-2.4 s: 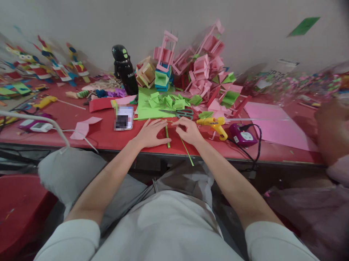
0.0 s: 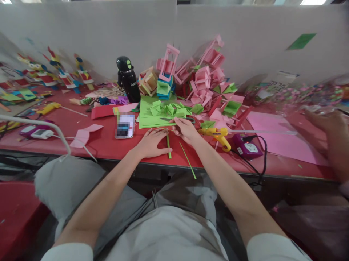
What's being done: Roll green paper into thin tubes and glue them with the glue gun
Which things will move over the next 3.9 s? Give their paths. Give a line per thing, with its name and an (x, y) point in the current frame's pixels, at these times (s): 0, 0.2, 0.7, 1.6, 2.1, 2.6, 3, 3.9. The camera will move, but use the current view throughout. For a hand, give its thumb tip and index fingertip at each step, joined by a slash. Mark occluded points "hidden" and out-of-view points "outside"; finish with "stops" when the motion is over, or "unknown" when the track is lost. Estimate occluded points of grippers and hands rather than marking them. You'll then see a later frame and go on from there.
rectangular green paper piece: hidden hidden hidden (153, 110) (149, 100) (168, 118) (176, 140) (164, 130)
left hand: (172, 150)/(170, 133) (173, 150)/(170, 134) (173, 151)/(170, 133) (173, 150)/(170, 132) (173, 150)/(171, 133) (172, 151)/(170, 134) (171, 150)/(169, 134) (159, 128)/(158, 126)
right hand: (173, 117)/(171, 123) (173, 116)/(171, 122) (172, 124)/(170, 121) (156, 117)/(153, 111) (152, 100)/(155, 106) (172, 118)/(179, 124) (178, 136)/(183, 141) (173, 127)/(171, 124)

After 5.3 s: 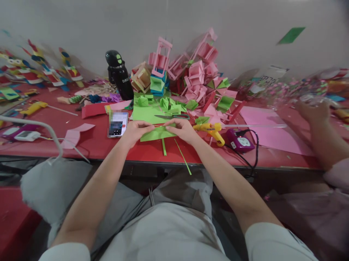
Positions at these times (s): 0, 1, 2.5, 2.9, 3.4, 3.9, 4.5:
left hand: (156, 128)/(154, 127) (161, 131)/(160, 131) (155, 128)/(154, 125) (154, 125)/(154, 124) (154, 126)/(151, 124) (158, 130)/(156, 128) (159, 132)/(159, 131)
right hand: (165, 128)/(164, 127) (161, 130)/(162, 130) (165, 129)/(165, 127) (166, 129)/(165, 127) (169, 121)/(168, 125) (165, 127)/(165, 127) (165, 127)/(165, 127)

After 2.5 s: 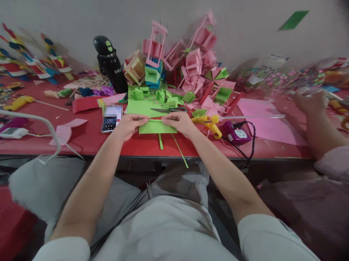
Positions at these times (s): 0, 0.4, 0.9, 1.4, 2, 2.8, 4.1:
rectangular green paper piece: (158, 127) (158, 127) (157, 124) (156, 128) (156, 131) (154, 137) (151, 140)
left hand: (150, 121)/(149, 119) (150, 118)/(149, 118) (149, 120)/(147, 117) (154, 123)/(152, 122) (155, 125)/(155, 124) (159, 130)/(157, 131) (161, 130)/(157, 134)
right hand: (161, 122)/(161, 120) (162, 122)/(162, 120) (165, 114)/(164, 118) (161, 120)/(161, 120) (161, 121)/(162, 121) (160, 123)/(160, 123) (159, 123)/(160, 125)

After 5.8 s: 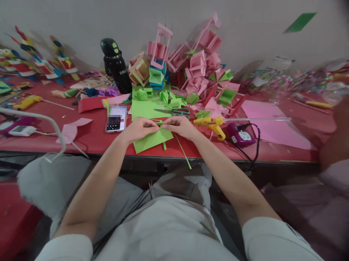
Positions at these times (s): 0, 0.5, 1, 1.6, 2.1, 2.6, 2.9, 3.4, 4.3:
rectangular green paper piece: (153, 138) (154, 138) (154, 134) (156, 130) (157, 132) (156, 133) (157, 133) (160, 136) (161, 132)
left hand: (162, 130)/(160, 132) (163, 130)/(162, 132) (149, 128)/(147, 130) (151, 128)/(148, 127) (156, 128)/(154, 128) (157, 128)/(155, 128) (158, 128)/(156, 129) (164, 130)/(162, 133) (159, 127)/(158, 127)
right hand: (163, 128)/(162, 127) (162, 128)/(162, 128) (164, 125)/(164, 124) (167, 122)/(167, 122) (166, 124)/(166, 123) (166, 124)/(165, 123) (166, 123)/(166, 123) (162, 129)/(162, 129) (162, 127)/(164, 127)

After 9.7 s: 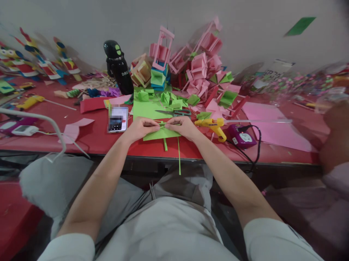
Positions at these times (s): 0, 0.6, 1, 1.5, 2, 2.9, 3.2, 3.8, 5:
left hand: (162, 129)/(161, 127) (162, 130)/(162, 129) (158, 128)/(157, 129) (152, 122)/(151, 122) (154, 125)/(153, 123) (153, 126)/(152, 121) (149, 122)/(149, 118) (154, 120)/(153, 120) (160, 130)/(159, 129)

